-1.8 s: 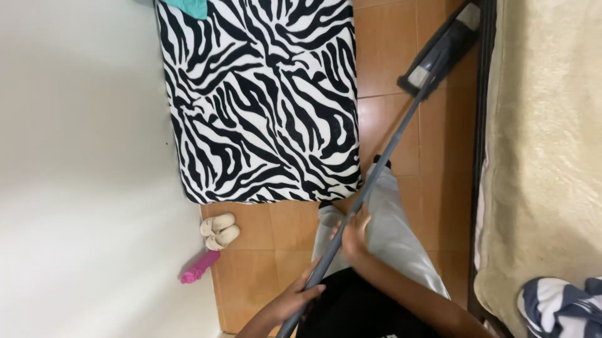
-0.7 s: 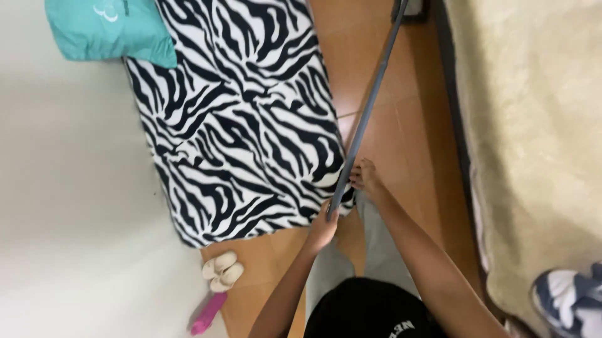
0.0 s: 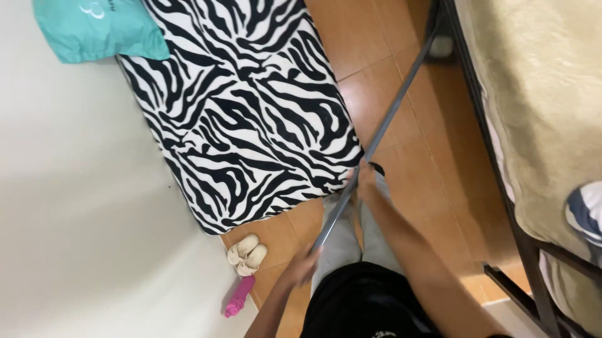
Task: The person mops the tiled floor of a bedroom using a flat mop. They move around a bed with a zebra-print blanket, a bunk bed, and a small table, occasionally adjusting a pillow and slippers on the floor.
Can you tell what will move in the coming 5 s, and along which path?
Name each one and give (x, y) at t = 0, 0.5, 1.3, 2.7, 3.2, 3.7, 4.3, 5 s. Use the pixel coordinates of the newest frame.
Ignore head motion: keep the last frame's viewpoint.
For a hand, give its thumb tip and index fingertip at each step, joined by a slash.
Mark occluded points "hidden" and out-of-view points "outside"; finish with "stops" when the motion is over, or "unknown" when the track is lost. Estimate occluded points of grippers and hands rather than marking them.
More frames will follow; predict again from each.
gray flat mop: (400, 97) (414, 45) (309, 159) (402, 248) (402, 148) (417, 282) (447, 166) (372, 322)
left hand: (320, 247)/(323, 244) (372, 113)/(368, 126) (245, 331)/outside (409, 325)/outside (391, 196)/(373, 187) (413, 324)/(403, 286) (424, 190)/(416, 163) outside
right hand: (364, 157)/(356, 165) (397, 149)/(392, 157) (270, 225)/(270, 208) (416, 331)/(417, 313) (401, 213)/(404, 199) outside (415, 235)/(423, 223) outside

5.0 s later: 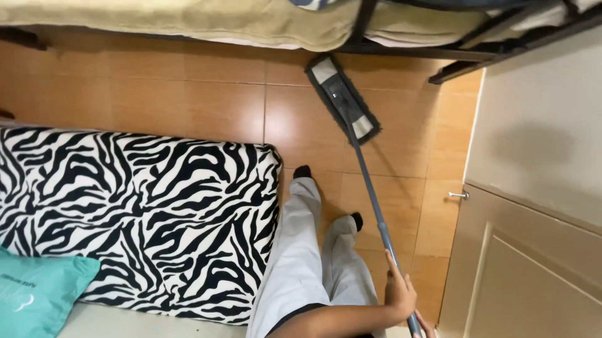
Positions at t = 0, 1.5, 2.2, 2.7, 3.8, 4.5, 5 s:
gray flat mop: (382, 226) (384, 160) (406, 199) (426, 115) (356, 129) (352, 99) (356, 103)
left hand: (403, 270)/(379, 247) (384, 209)/(370, 182) (396, 254)/(389, 224) (407, 161)/(403, 135) (359, 179)/(347, 160) (350, 163)/(346, 162) (356, 235)/(350, 204)
right hand: (404, 317)/(406, 296) (386, 241)/(386, 229) (392, 291)/(394, 276) (405, 186)/(402, 177) (346, 208)/(346, 201) (345, 179)/(348, 173) (345, 249)/(349, 251)

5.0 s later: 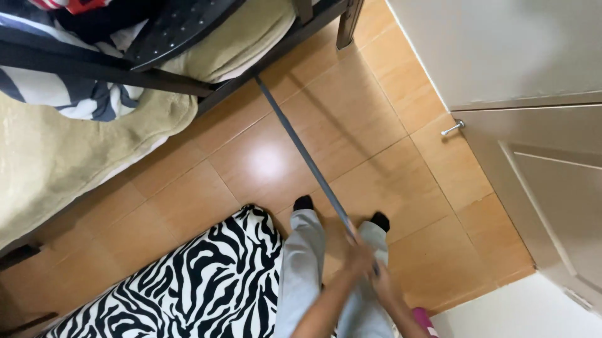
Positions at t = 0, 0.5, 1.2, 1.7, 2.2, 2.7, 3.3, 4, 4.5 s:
gray flat mop: (286, 125) (306, 118) (340, 168) (321, 127) (329, 109) (365, 209) (321, 179) outside outside
left hand: (371, 245)/(345, 220) (369, 205)/(345, 178) outside/(410, 286) (391, 249)/(387, 248) (373, 179)/(348, 159) outside (402, 270)/(367, 240) outside outside
right hand: (370, 265)/(377, 263) (365, 223)/(369, 215) outside/(438, 331) (402, 268)/(403, 261) (375, 200)/(377, 196) unknown

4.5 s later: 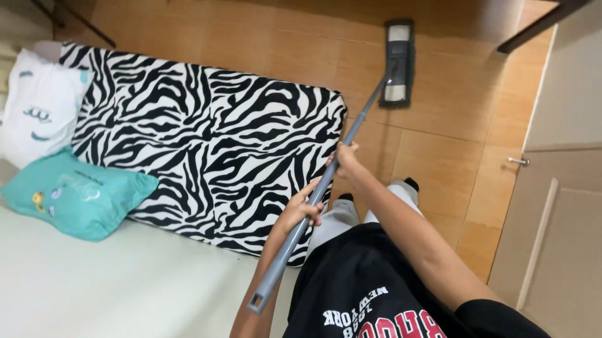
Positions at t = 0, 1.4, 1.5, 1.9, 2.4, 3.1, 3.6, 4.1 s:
gray flat mop: (362, 116) (325, 72) (340, 77) (379, 53) (424, 24) (336, 22) (259, 15) (180, 11)
left hand: (316, 213)/(319, 178) (420, 107)/(380, 109) (432, 120)/(395, 118) (502, 79)/(457, 86) (568, 10)/(507, 34) (432, 24)/(414, 35) (331, 19)/(323, 31) (237, 20)/(236, 33)
right hand: (339, 141)/(342, 143) (348, 96)/(344, 89) (359, 102)/(354, 93) (408, 77)/(396, 65) (448, 41)/(435, 39) (372, 42)/(361, 34) (296, 37)/(284, 28) (223, 37)/(210, 24)

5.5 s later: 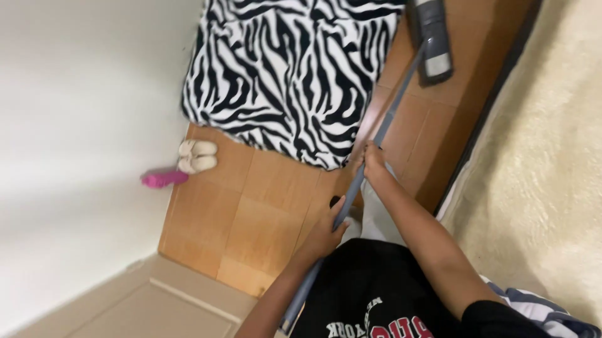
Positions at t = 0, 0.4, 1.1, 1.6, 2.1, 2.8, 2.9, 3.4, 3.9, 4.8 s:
gray flat mop: (389, 115) (355, 117) (285, 181) (308, 257) (263, 259) (230, 263) (255, 260) (305, 267) (226, 283) (289, 294)
left hand: (348, 222)/(343, 195) (330, 258)/(317, 235) (362, 236)/(355, 233) (380, 284)/(372, 280) (335, 277)/(333, 262) (314, 271)/(312, 257) (351, 269)/(347, 253) (422, 257)/(416, 240) (291, 264)/(290, 256) (364, 241)/(361, 230)
right hand: (367, 140)/(365, 148) (336, 159)/(338, 165) (309, 207)/(320, 210) (344, 266)/(353, 268) (306, 248)/(308, 246) (274, 245)/(273, 242) (295, 241)/(298, 240) (341, 256)/(328, 244) (271, 261)/(272, 255) (339, 262)/(319, 255)

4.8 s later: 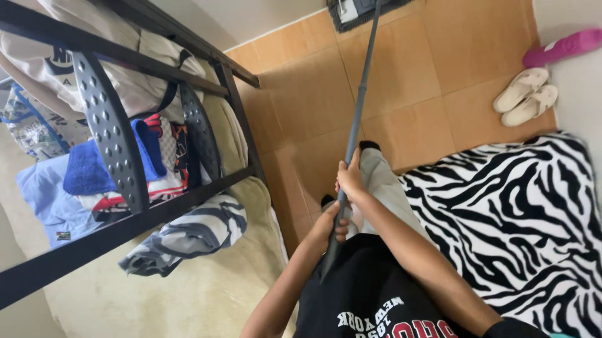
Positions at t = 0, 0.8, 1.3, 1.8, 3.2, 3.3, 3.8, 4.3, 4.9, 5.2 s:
gray flat mop: (362, 89) (477, 46) (414, 108) (310, 162) (328, 228) (321, 208) (310, 155) (328, 302) (335, 221) (328, 159)
left hand: (336, 199)/(345, 206) (457, 154)/(459, 168) (366, 207)/(374, 220) (314, 287)/(326, 297) outside/(350, 331) (346, 307)/(345, 304) (331, 224)/(318, 212) outside (346, 321)/(335, 301) (341, 225)/(327, 210)
right hand: (340, 160)/(358, 146) (451, 118)/(454, 114) (375, 167)/(380, 170) (311, 232)/(328, 212) (329, 243)/(331, 223) (325, 220)/(330, 204) (332, 202)/(328, 202) (329, 327)/(333, 303) (333, 242)/(344, 225) (343, 214)/(340, 216)

